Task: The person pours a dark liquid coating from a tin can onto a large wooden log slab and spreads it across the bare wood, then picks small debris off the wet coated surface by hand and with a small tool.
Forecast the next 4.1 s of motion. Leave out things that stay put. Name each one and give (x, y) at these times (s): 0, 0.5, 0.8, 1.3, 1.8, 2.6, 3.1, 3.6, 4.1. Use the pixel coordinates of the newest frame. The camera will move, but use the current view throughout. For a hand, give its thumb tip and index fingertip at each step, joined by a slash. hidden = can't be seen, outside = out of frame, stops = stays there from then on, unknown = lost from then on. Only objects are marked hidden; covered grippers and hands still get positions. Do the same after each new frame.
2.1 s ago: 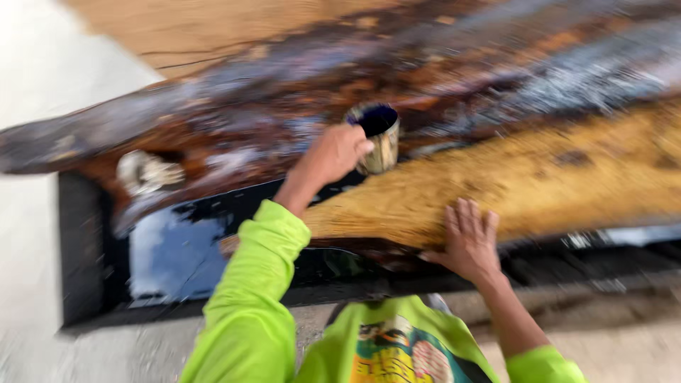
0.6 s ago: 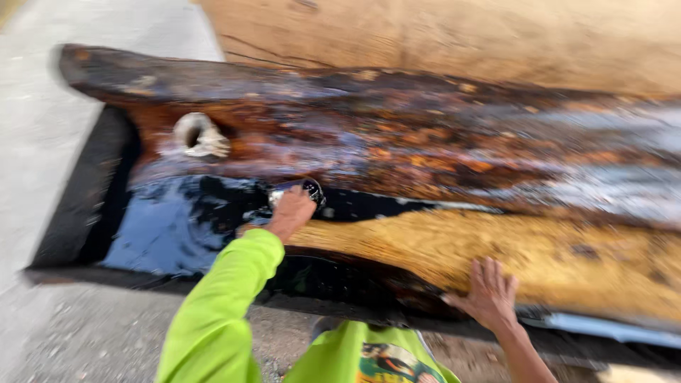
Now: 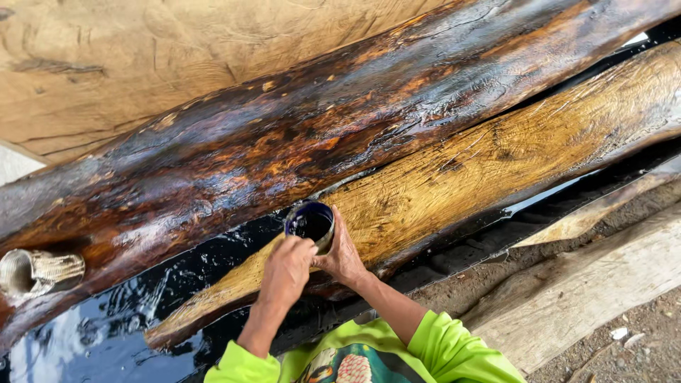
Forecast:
ribbed tin can with dark blue interior: (311, 228) (337, 177) (408, 84) (431, 95) (334, 191) (407, 127) (321, 215) (479, 134) (282, 249)
left hand: (311, 250)/(311, 245) (266, 272)/(245, 252) (277, 290)/(253, 278) (284, 282)/(265, 263) (280, 281)/(262, 265) (286, 279)/(271, 262) (275, 284)/(258, 267) (290, 268)/(277, 253) (281, 277)/(266, 246)
right hand: (292, 259)/(331, 193) (329, 185)/(347, 162) (399, 74)/(400, 78) (409, 93)/(440, 77) (326, 190)/(343, 174) (388, 127)/(421, 111) (319, 210)/(330, 206) (490, 125)/(474, 147) (285, 280)/(292, 228)

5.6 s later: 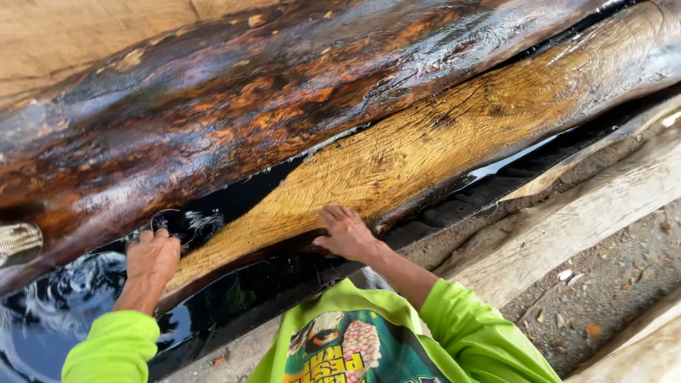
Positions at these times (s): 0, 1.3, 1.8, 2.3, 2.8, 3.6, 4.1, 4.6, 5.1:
ribbed tin can with dark blue interior: (167, 226) (470, 130) (455, 104) (255, 234) (66, 287) (242, 204) (332, 195) (547, 71) (414, 106)
left hand: (178, 240)/(176, 242) (367, 201)/(363, 170) (333, 211)/(324, 177) (253, 254)/(248, 251) (105, 267)/(100, 267) (239, 220)/(238, 214) (332, 216)/(336, 196) (363, 186)/(360, 150) (333, 181)/(324, 140)
right hand: (308, 241)/(314, 203) (481, 125)/(460, 131) (451, 112)/(464, 103) (270, 265)/(277, 199) (318, 232)/(327, 197) (283, 239)/(300, 185) (318, 221)/(330, 190) (568, 59)/(544, 71) (412, 114)/(420, 98)

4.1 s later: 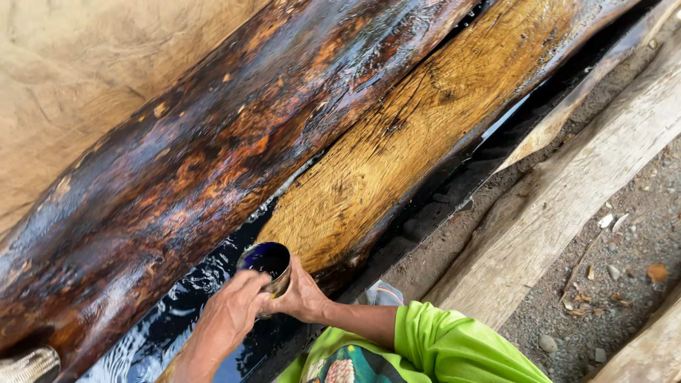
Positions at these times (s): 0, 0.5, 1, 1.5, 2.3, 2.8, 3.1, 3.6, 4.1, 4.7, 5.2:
ribbed tin can with dark blue interior: (266, 269) (469, 53) (329, 144) (161, 341) outside (208, 274) (277, 215) (380, 137) (471, 17) (242, 291) (95, 369)
left hand: (266, 295)/(267, 272) (291, 254)/(281, 214) (258, 258)/(237, 219) (174, 358)/(169, 356) (104, 377)/(106, 374) (206, 295)/(207, 287) (271, 253)/(274, 240) (276, 220)/(266, 197) (285, 230)/(278, 207) (242, 327)/(234, 324) (83, 370)/(90, 360)
right hand: (254, 304)/(273, 255) (483, 36)/(469, 52) (326, 157)/(336, 132) (231, 350)/(216, 281) (254, 308)/(249, 259) (229, 311)/(229, 235) (267, 256)/(298, 180) (387, 130)/(390, 129) (494, 2)/(468, 22) (257, 324)/(252, 256) (242, 328)/(237, 276)

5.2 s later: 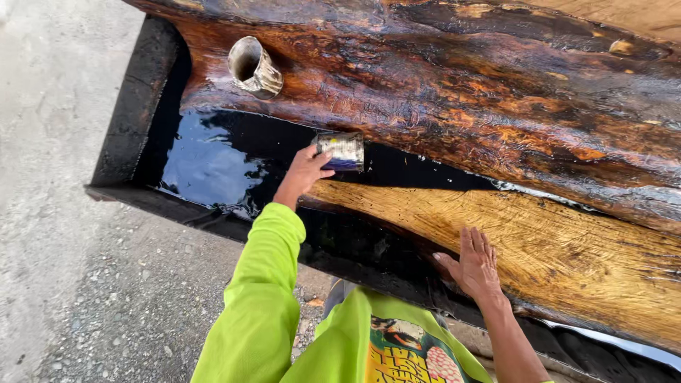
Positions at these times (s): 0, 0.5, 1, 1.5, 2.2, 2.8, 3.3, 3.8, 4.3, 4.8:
ribbed tin can with dark blue interior: (340, 151) (307, 138) (433, 188) (548, 261) outside (519, 274) (540, 264) (497, 272) (490, 275) outside
left hand: (339, 145)/(342, 142) (305, 133)/(303, 120) (417, 202)/(419, 187) (523, 266)/(532, 267) (549, 280)/(577, 253) (508, 288)/(501, 272) (520, 279)/(518, 271) (478, 283)/(484, 267) (483, 284)/(478, 268) outside
right hand: (429, 250)/(463, 216) (432, 250)/(462, 221) (436, 255)/(480, 202) (520, 273)/(543, 258) outside/(666, 310) (490, 300)/(539, 268) (550, 326)/(589, 320) outside outside outside

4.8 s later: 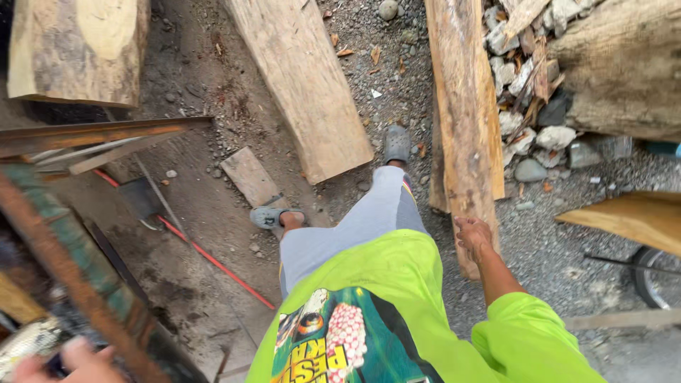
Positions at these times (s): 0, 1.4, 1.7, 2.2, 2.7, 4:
left hand: (116, 298)/(80, 305) (352, 279)/(352, 268) (464, 363)/(460, 353) outside (592, 351)/(589, 343) unknown
right hand: (445, 203)/(449, 209) (427, 382)/(420, 381) outside outside outside (577, 323)/(568, 315)

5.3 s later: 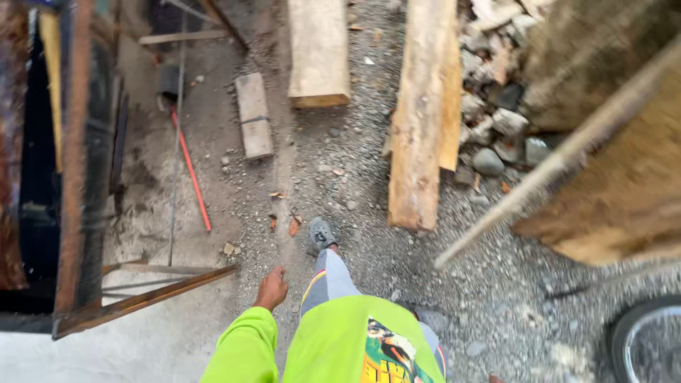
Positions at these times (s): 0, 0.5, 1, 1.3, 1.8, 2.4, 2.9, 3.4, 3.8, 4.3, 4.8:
left hand: (291, 268)/(291, 254) (212, 165)/(218, 162) (159, 51)/(161, 50) outside outside outside outside outside outside outside outside
right hand: (464, 321)/(469, 331) (351, 152)/(363, 157) (281, 25)/(293, 38) outside outside outside outside outside outside outside outside

